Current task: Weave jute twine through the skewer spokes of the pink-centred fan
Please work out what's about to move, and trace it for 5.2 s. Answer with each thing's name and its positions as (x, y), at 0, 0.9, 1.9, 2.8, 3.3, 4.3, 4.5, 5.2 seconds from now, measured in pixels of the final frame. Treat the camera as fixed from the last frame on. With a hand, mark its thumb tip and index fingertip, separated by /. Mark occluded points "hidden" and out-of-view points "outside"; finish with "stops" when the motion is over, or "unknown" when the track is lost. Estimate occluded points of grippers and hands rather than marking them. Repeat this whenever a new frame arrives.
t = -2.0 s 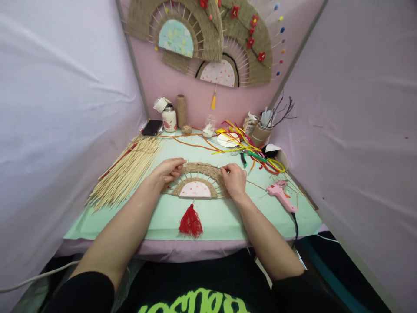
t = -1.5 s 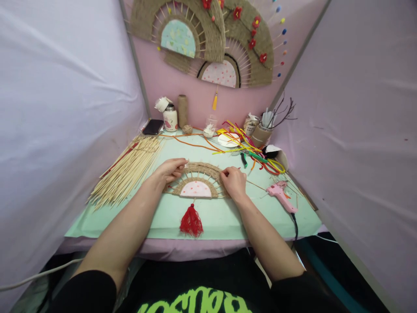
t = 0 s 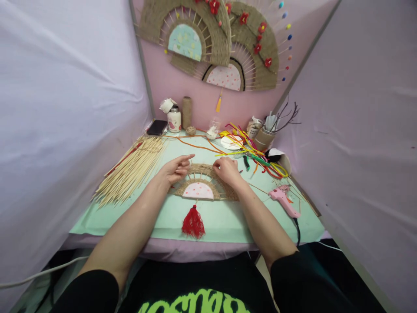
left hand: (190, 157)/(193, 155) (184, 147)/(200, 149) (178, 151)/(190, 150) stops
right hand: (216, 166)/(214, 168) (196, 171)/(193, 170) (213, 164)/(211, 165) (214, 167)/(212, 167) (213, 165)/(211, 166) (211, 166)/(210, 168) (211, 166)/(209, 168) (216, 165)/(210, 164)

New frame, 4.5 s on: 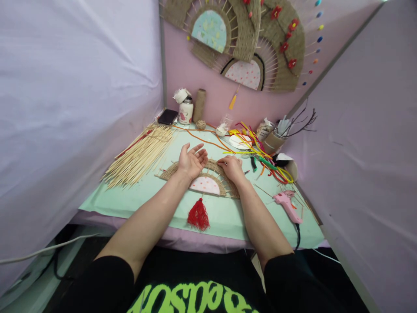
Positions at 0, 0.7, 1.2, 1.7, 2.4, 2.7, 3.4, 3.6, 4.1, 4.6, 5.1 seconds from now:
pink-centred jute fan with red tassel: (206, 178) (206, 178) (206, 178) (206, 178) (206, 178) (206, 178) (206, 178) (206, 178) (216, 181) stops
small clear bag of pink clay: hidden hidden hidden hidden hidden hidden (191, 155) (194, 152) (204, 147) (204, 155) (214, 153)
left hand: (191, 143)/(202, 143) (191, 144)/(202, 143) (192, 144)/(202, 143) (192, 144)/(203, 144) (192, 143)/(202, 143) (191, 143)/(201, 143) (194, 162)/(192, 153) (195, 154)/(196, 149) (207, 151)/(205, 149) (205, 160)/(204, 157) (216, 159)/(217, 155)
right hand: (220, 162)/(217, 163) (225, 162)/(219, 159) (225, 165)/(218, 164) (224, 166)/(218, 164) (223, 166)/(217, 164) (225, 166)/(218, 163) (227, 165)/(221, 161) (225, 161)/(221, 158) (243, 154)/(238, 149) (229, 163)/(227, 153) (236, 156)/(230, 154)

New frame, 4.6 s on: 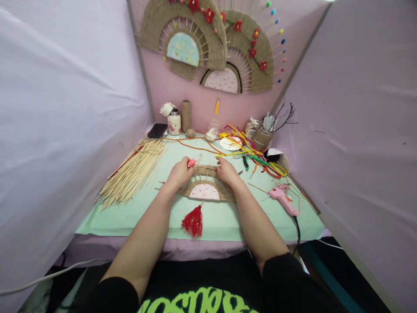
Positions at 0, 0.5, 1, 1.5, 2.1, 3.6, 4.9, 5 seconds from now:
small clear bag of pink clay: (192, 163) (200, 160) (201, 160) (205, 160) (200, 160) (194, 153) (200, 161) (199, 161)
left hand: (195, 167)/(193, 165) (203, 166)/(204, 161) (203, 164)/(204, 160) (203, 162)/(205, 155) (202, 162)/(200, 152) (192, 154)/(192, 153) (197, 161)/(198, 163) (197, 161)/(198, 162)
right hand: (220, 166)/(217, 158) (220, 160)/(215, 159) (219, 162)/(214, 161) (217, 163)/(214, 159) (210, 168)/(207, 165) (222, 156)/(222, 154) (201, 173)/(196, 173) (203, 173)/(195, 171)

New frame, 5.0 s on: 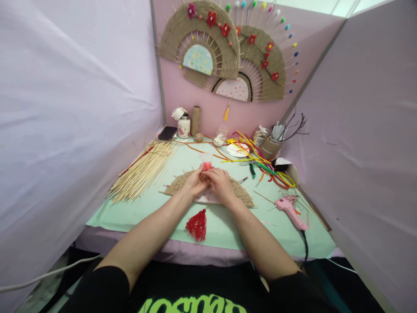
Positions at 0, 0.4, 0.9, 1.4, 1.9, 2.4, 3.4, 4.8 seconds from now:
small clear bag of pink clay: (207, 165) (211, 174) (215, 174) (214, 170) (215, 168) (217, 163) (218, 164) (212, 167)
left hand: (205, 164)/(206, 166) (208, 164)/(212, 171) (212, 164)/(214, 172) (212, 164)/(214, 168) (213, 165)/(215, 168) (212, 164)/(215, 170) (214, 166)/(214, 174) (214, 173)/(213, 178)
right hand: (210, 177)/(202, 174) (230, 162)/(228, 160) (224, 173)/(223, 168) (228, 170)/(222, 169) (226, 170)/(218, 163) (225, 166)/(222, 163) (226, 169)/(224, 161) (216, 174)/(210, 172)

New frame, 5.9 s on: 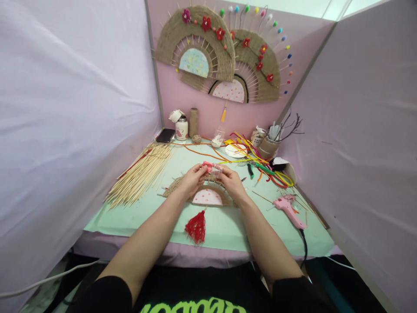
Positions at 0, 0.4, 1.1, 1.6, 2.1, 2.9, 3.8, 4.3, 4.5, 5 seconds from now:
small clear bag of pink clay: (210, 168) (211, 170) (210, 175) (210, 175) (209, 173) (193, 164) (199, 165) stops
tiny piece of pink clay: hidden hidden hidden hidden hidden (220, 166) (209, 172) (214, 171) (215, 169) (224, 165)
left hand: (208, 166)/(207, 169) (213, 172)/(214, 172) (211, 170)/(211, 175) (210, 168)/(208, 173) (208, 166)/(207, 171) (193, 166)/(194, 162) (204, 165)/(212, 166) (212, 174)/(210, 169) (210, 173)/(209, 168) (199, 154)/(201, 153)
right hand: (217, 171)/(211, 166) (216, 172)/(213, 167) (213, 175)/(210, 174) (211, 176)/(210, 177) (213, 174)/(212, 175) (222, 168)/(221, 167) (211, 174)/(208, 173) (216, 169)/(216, 170) (219, 169)/(220, 168) (224, 166)/(223, 164)

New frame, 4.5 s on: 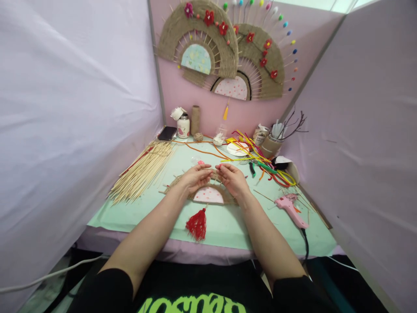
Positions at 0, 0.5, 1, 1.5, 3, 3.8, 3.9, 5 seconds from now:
tiny piece of pink clay: (216, 167) (225, 163) (227, 161) (223, 163) (222, 163) (204, 174) stops
left hand: (212, 171)/(210, 166) (201, 152)/(203, 151) (200, 161)/(202, 161) (202, 155)/(203, 154) (200, 155)/(204, 151) (188, 156)/(207, 156) (188, 156)/(206, 156) (191, 156)/(211, 154)
right hand: (221, 167)/(222, 166) (226, 164)/(225, 162) (229, 162)/(225, 161) (224, 165)/(224, 162) (222, 166)/(222, 163) (204, 185)/(200, 170) (203, 186)/(200, 169) (211, 177)/(209, 163)

